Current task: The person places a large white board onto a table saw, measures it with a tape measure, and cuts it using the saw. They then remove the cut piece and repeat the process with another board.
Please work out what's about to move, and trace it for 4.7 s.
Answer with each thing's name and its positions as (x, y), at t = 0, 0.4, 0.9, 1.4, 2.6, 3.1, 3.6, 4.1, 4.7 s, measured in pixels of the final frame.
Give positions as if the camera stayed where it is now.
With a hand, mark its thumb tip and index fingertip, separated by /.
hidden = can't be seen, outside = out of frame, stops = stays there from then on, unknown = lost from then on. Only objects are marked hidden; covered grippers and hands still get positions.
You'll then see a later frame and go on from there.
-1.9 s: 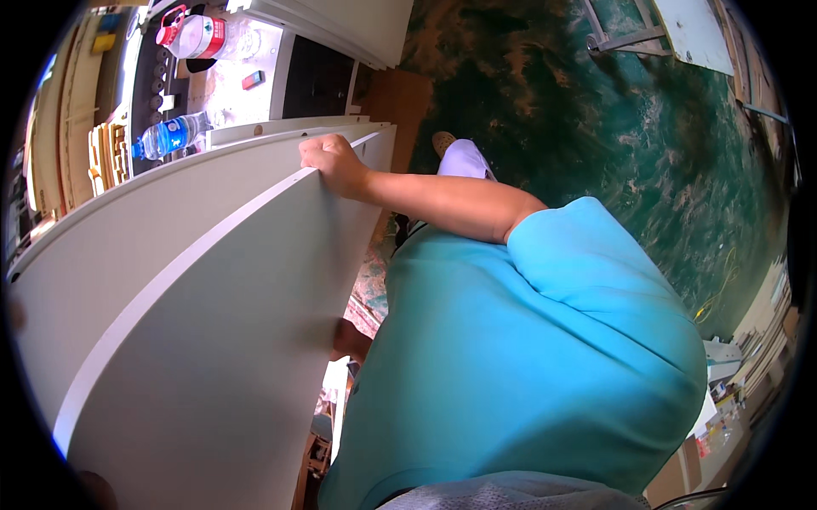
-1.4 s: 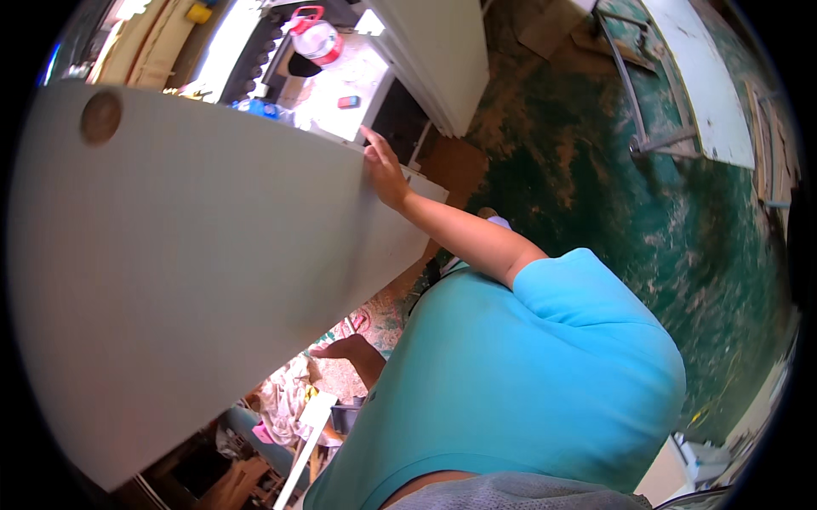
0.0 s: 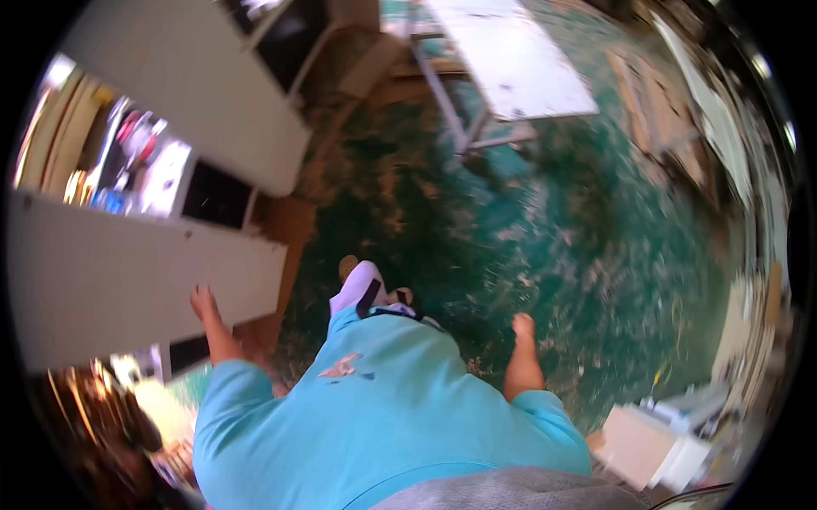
left hand: (212, 277)/(202, 276) (398, 229)/(393, 222) (593, 164)/(591, 160) (577, 125)/(571, 126) (665, 74)/(663, 75) (669, 65)/(662, 64) (666, 77)/(661, 79) (655, 54)/(649, 57) (667, 64)/(665, 69)
right hand: (513, 308)/(511, 309) (570, 245)/(571, 238) (537, 354)/(535, 358) (651, 203)/(651, 204) (701, 143)/(704, 144) (699, 123)/(702, 126) (704, 149)/(705, 152) (703, 124)/(699, 128) (695, 134)/(690, 138)

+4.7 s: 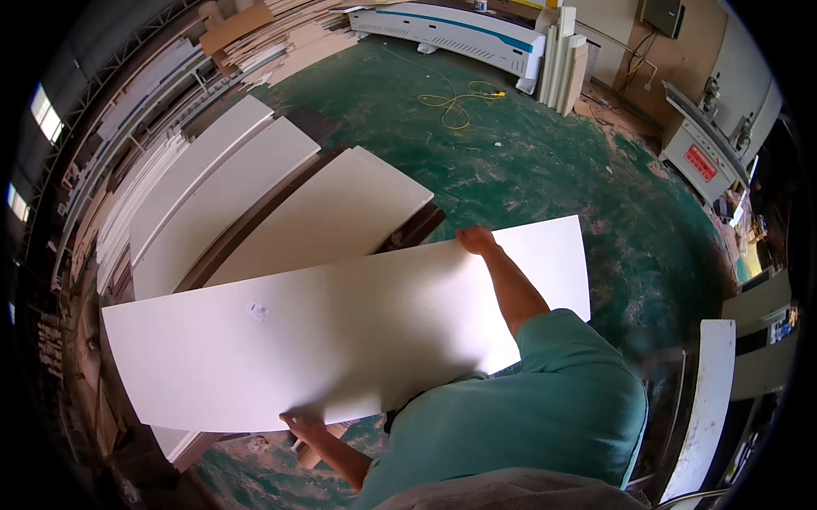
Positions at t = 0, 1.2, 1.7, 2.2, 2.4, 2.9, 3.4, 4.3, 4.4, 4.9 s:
large white board with small label: (364, 331) (592, 148) (646, 161) (674, 155) (687, 158) (708, 163) (712, 147) (716, 148) (714, 144) (703, 158)
left hand: (279, 417)/(289, 407) (497, 122)/(507, 130) (577, 125)/(584, 135) (623, 122)/(631, 123) (642, 119)/(646, 128) (659, 124)/(660, 132) (672, 123)/(674, 129) (687, 138)/(682, 136) (684, 134)/(680, 131) (684, 124)/(681, 126)
right hand: (456, 230)/(464, 235) (664, 215)/(659, 227) (695, 222)/(690, 234) (711, 198)/(706, 207) (719, 198)/(714, 205) (731, 185)/(729, 192) (736, 172)/(735, 179) (725, 153)/(727, 159) (723, 149)/(724, 155) (731, 159)/(731, 159)

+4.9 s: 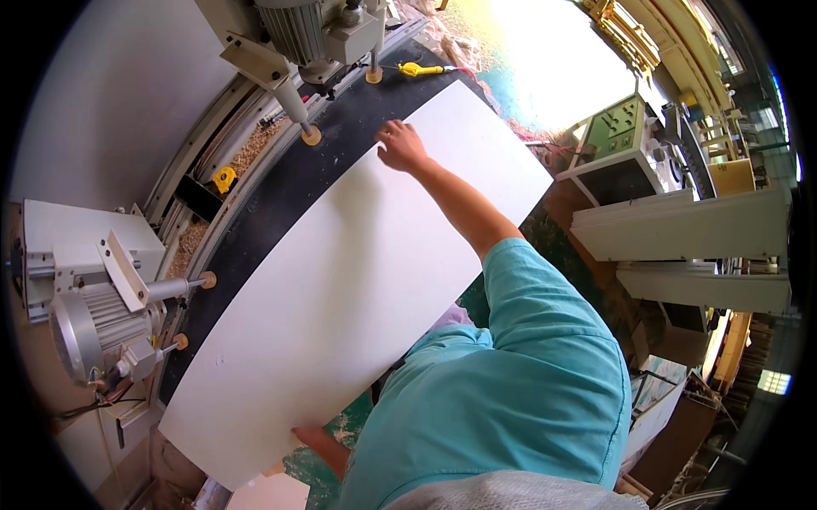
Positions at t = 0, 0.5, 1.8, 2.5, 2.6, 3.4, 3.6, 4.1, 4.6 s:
large white board with small label: (345, 280) (392, 249) (317, 277) (300, 318) (294, 323) (286, 338) (310, 314) (454, 175) (454, 175)
yellow air blow gun with pink hose: (416, 69) (473, 74) (455, 298) (283, 392) (287, 414) (264, 469) (355, 420) (408, 378) (444, 263)
left hand: (292, 413)/(292, 407) (354, 376)/(356, 369) (330, 372)/(333, 359) (275, 444)/(278, 434) (265, 447)/(267, 436) (250, 460)/(251, 450) (273, 438)/(279, 425) (421, 367)/(411, 334) (382, 291)/(389, 296)
right hand: (383, 148)/(379, 142) (473, 78)/(467, 72) (451, 289)/(451, 275) (292, 395)/(293, 379) (277, 404)/(280, 388) (270, 467)/(271, 456) (364, 428)/(368, 413) (393, 390)/(408, 359) (412, 271)/(411, 265)

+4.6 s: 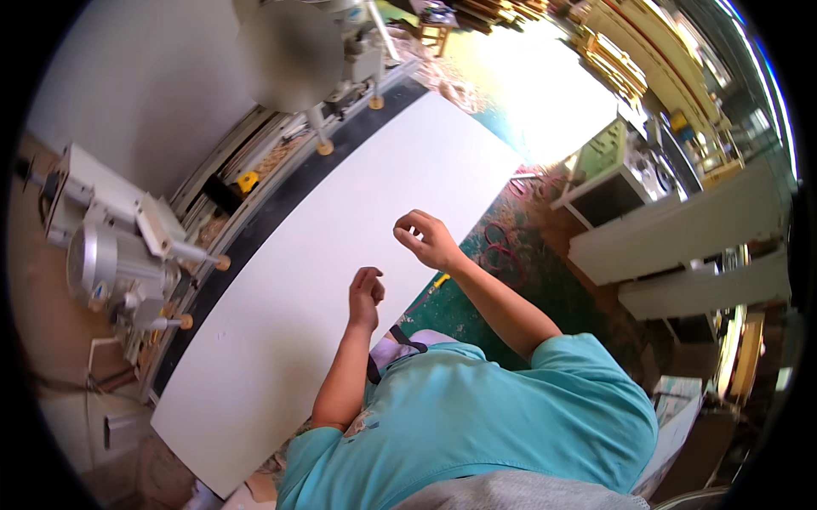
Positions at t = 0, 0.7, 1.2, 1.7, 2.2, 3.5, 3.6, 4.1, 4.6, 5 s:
yellow air blow gun with pink hose: (442, 279) (442, 279) (442, 279) (453, 296) (463, 315) (348, 310) (350, 294) (403, 285) (414, 273) (420, 274)
small flat metal strip: hidden hidden hidden hidden hidden hidden hidden (398, 151) (418, 89) (414, 95)
left hand: (373, 271)/(380, 276) (479, 246)/(477, 248) (445, 306)/(442, 308) (431, 329)/(428, 331) (484, 311)/(489, 294) (360, 290)/(364, 302) (360, 268)/(367, 280) (415, 252)/(419, 260) (428, 235)/(433, 243) (433, 237)/(438, 246)
right hand: (395, 238)/(395, 237) (558, 330)/(555, 331) (482, 286)/(480, 286) (472, 293)/(471, 289) (492, 304)/(495, 312) (322, 4)/outside (307, 11)/(303, 0) (408, 150)/(408, 150) (418, 91)/(416, 92) (418, 94)/(414, 94)

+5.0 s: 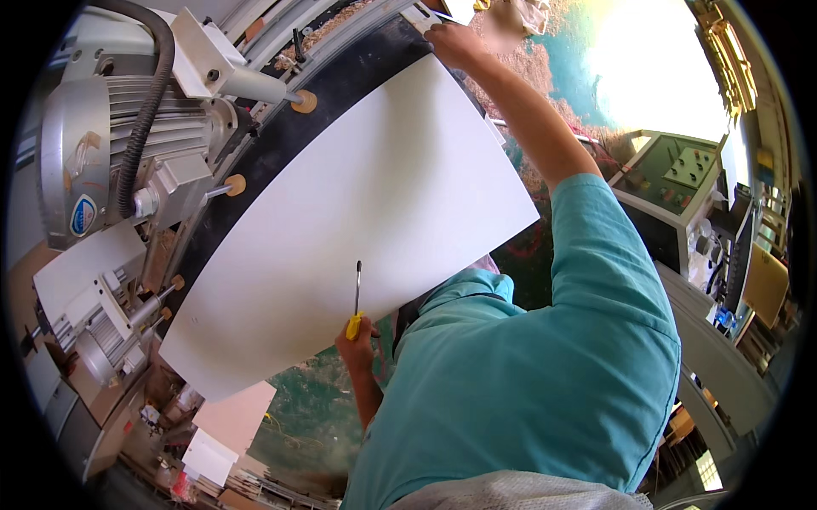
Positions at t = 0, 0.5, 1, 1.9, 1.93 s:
yellow air blow gun with pink hose: (354, 326) (360, 324) (378, 335) (307, 370) (306, 370)
small flat metal strip: (424, 53) (413, 64) (370, 138) (310, 269) (310, 269)
left hand: (366, 316)/(370, 325) (370, 313)/(372, 322) (391, 329)/(384, 325) (316, 361)/(319, 358) (316, 361)/(318, 358)
right hand: (436, 47)/(431, 44) (429, 67)/(425, 65) (542, 258)/(541, 255) (179, 205)/(168, 191) (178, 202)/(168, 187)

